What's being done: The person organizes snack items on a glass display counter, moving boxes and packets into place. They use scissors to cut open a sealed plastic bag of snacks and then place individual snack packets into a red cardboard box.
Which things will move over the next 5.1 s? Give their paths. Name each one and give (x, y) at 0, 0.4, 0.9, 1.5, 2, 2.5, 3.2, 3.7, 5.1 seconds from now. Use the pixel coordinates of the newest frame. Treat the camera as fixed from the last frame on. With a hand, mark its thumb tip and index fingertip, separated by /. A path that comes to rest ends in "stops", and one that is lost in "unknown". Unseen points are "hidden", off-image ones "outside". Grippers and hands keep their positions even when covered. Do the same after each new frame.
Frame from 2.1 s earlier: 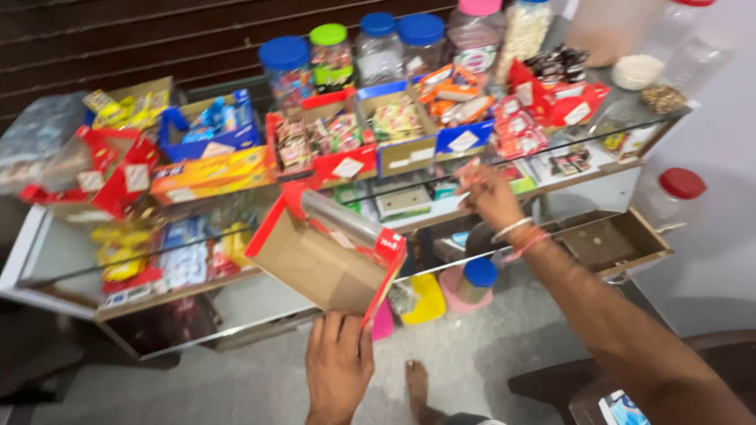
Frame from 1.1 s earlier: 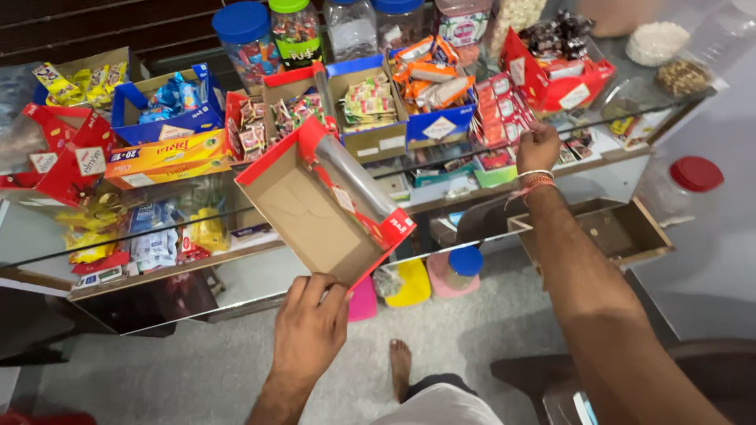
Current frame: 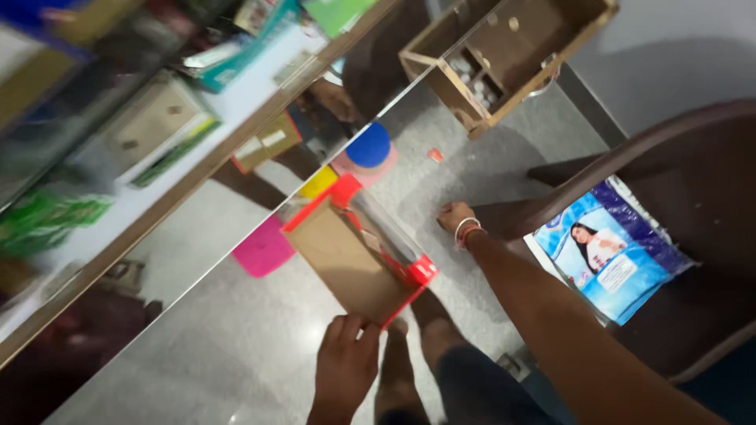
red Elmore chocolate box with clear window: (358, 251) (403, 244) (396, 230) (397, 261) (347, 298) (141, 288) outside hidden hidden
small red candy packet: (436, 155) (436, 155) (424, 147) (402, 133) hidden hidden hidden hidden hidden
left hand: (372, 336)/(377, 329) (386, 288)/(391, 282) (385, 272)/(391, 262) (388, 309)/(389, 300) (352, 383)/(356, 373) (249, 403)/(251, 380) outside outside unknown
right hand: (439, 216)/(442, 212) (429, 197)/(438, 189) (430, 206)/(431, 203) (414, 144)/(412, 134) outside (280, 253)/(216, 155) (28, 375)/(53, 339) unknown

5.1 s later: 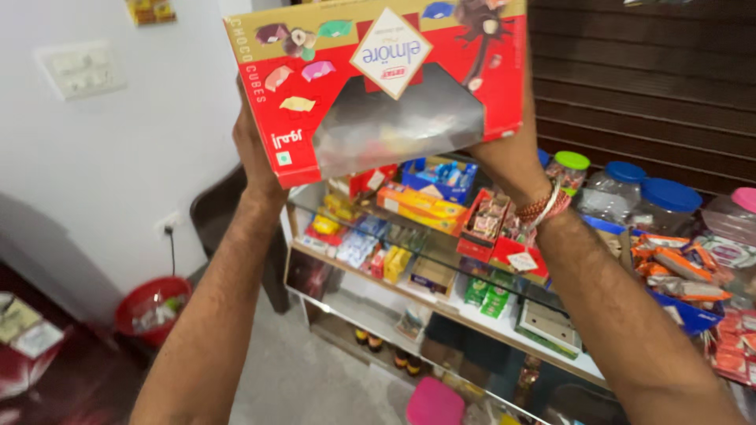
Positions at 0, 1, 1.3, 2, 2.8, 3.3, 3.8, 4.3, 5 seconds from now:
red Elmore chocolate box with clear window: (378, 89) (276, 227) (274, 214) (384, 137) (498, 178) (473, 189) stops
large brass-handled scissors: hidden hidden hidden hidden (332, 163) (332, 163) (347, 160) (357, 179) (360, 189)
left hand: (307, 116)/(268, 79) (212, 195)/(235, 201) (220, 169)/(243, 183) (292, 108)/(314, 120) (332, 129)/(342, 141) (341, 130)/(351, 141) (338, 151)/(346, 152) (334, 155)/(342, 156) (337, 129)/(343, 126)
right hand: (440, 111)/(484, 42) (306, 221)/(328, 204) (325, 208)/(338, 205) (374, 171)/(377, 174) (480, 194)/(496, 209) (423, 227)/(437, 241) (363, 216)/(371, 219) (365, 236)/(374, 236) (369, 242)/(368, 248)

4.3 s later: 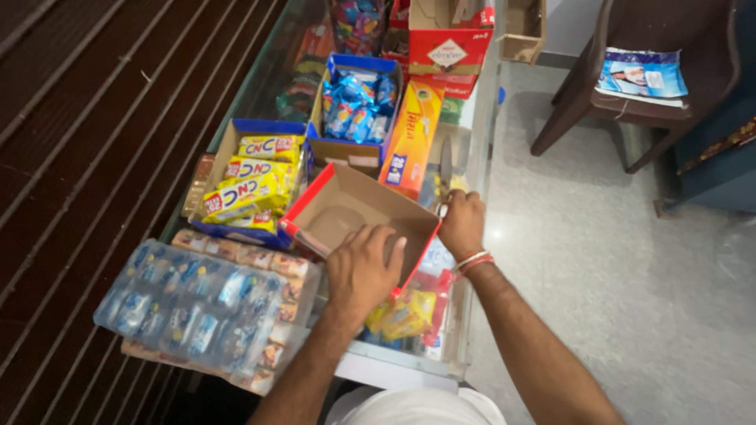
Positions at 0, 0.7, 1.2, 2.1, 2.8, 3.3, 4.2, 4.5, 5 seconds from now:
red open cardboard box with clear window: (359, 227) (373, 229) (369, 235) (369, 235) (369, 235) (369, 235) (404, 226) (408, 224) (391, 241)
large brass-handled scissors: (445, 187) (442, 190) (438, 193) (445, 211) (459, 195) (391, 206) (319, 223) (332, 240) (322, 233)
clear plastic bag of blue snack packets: (189, 307) (189, 307) (176, 313) (148, 278) (147, 185) (321, 119) (316, 157) (291, 158) (284, 199)
left hand: (400, 241)/(389, 231) (339, 247)/(332, 235) (283, 319)/(260, 298) (194, 294)/(175, 293) outside (265, 52)/(267, 60) (279, 140)/(277, 127) (269, 172)/(260, 151) (301, 249)/(304, 203)
right hand: (448, 209)/(450, 195) (445, 208)/(452, 208) (441, 205)/(455, 197) (441, 218)/(439, 223) (439, 221)/(453, 214) (403, 225)/(419, 217) (344, 237)/(374, 230) (348, 249)/(378, 244) (353, 248)/(380, 239)

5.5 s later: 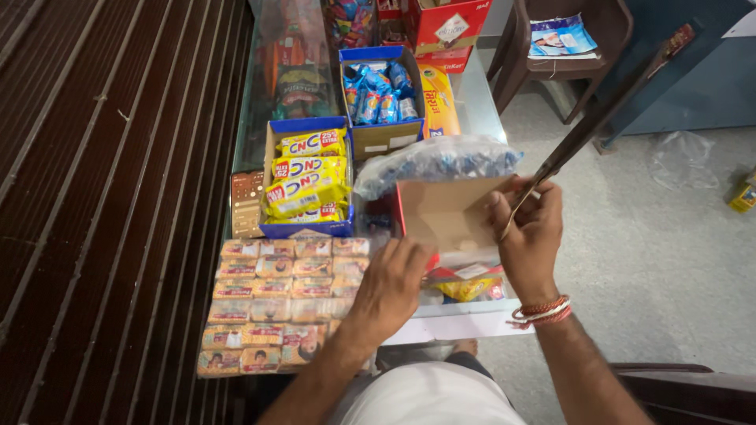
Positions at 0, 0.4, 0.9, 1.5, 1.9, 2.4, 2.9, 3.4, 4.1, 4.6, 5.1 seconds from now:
red open cardboard box with clear window: (458, 227) (469, 238) (466, 237) (458, 240) (450, 240) (449, 239) (449, 239) (449, 239) (449, 238) (454, 237) (462, 251)
large brass-handled scissors: (549, 168) (528, 182) (507, 179) (504, 185) (502, 181) (499, 182) (496, 182) (495, 181) (493, 179) (500, 178) (564, 157)
plastic-wrapped pack of orange biscuit packets: (287, 306) (287, 306) (320, 309) (323, 318) stops
left hand: (419, 273)/(432, 248) (291, 280)/(272, 263) (285, 300)/(250, 279) (237, 183)/(221, 177) (244, 179)/(219, 170) (245, 181)/(218, 171) (245, 179)/(221, 171) (235, 177)/(220, 173) (242, 184)/(223, 172) (250, 146)/(227, 134) (409, 203)/(394, 189)
right hand: (495, 196)/(515, 185) (480, 218)/(498, 205) (466, 216)/(484, 202) (467, 218)/(485, 206) (467, 222)/(483, 208) (464, 221)/(481, 209) (463, 220)/(480, 207) (464, 219)/(480, 205) (462, 218)/(477, 206) (467, 218)/(482, 204) (532, 202)/(541, 186)

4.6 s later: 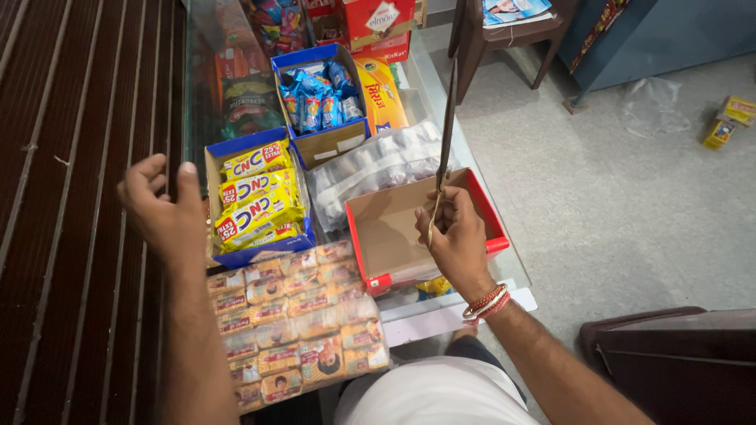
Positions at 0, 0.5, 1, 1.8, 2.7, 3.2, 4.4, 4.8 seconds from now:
red open cardboard box with clear window: (419, 231) (448, 238) (466, 237) (454, 241) (452, 241) (454, 237) stops
large brass-handled scissors: (443, 169) (501, 139) (508, 148) (477, 161) (464, 166) (458, 179) (460, 166) (458, 169)
left hand: (188, 171)/(161, 162) (355, 207)/(338, 195) (409, 218)/(399, 199) (398, 223)/(391, 201) (395, 221)/(388, 201) (400, 216)/(394, 195) (392, 208)/(387, 191) (392, 211)/(388, 193)
right hand: (418, 212)/(431, 197) (478, 188)/(485, 170) (496, 190)/(502, 174) (484, 204)/(494, 183) (475, 204)/(485, 184) (485, 219)/(483, 188) (475, 199)/(481, 175) (478, 205)/(482, 179)

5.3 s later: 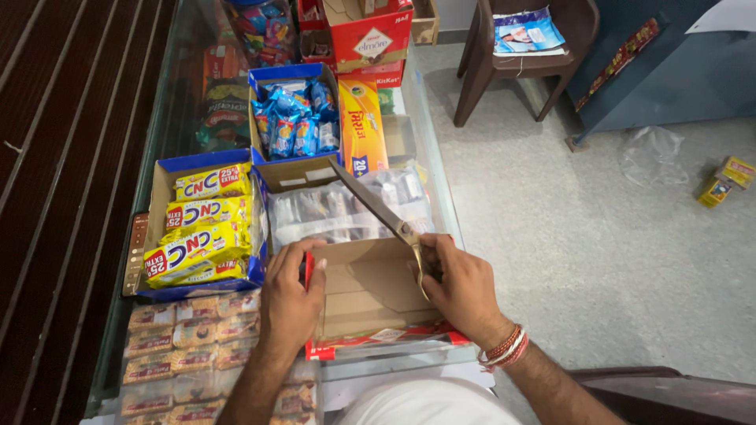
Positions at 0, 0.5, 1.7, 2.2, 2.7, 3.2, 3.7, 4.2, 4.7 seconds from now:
left hand: (321, 264)/(319, 243) (320, 266)/(318, 245) (317, 266)/(315, 246) (317, 266)/(314, 245) (319, 265)/(315, 243) (327, 268)/(316, 241) (275, 222)/(267, 206) (290, 242)/(288, 196) (294, 243)/(296, 192)

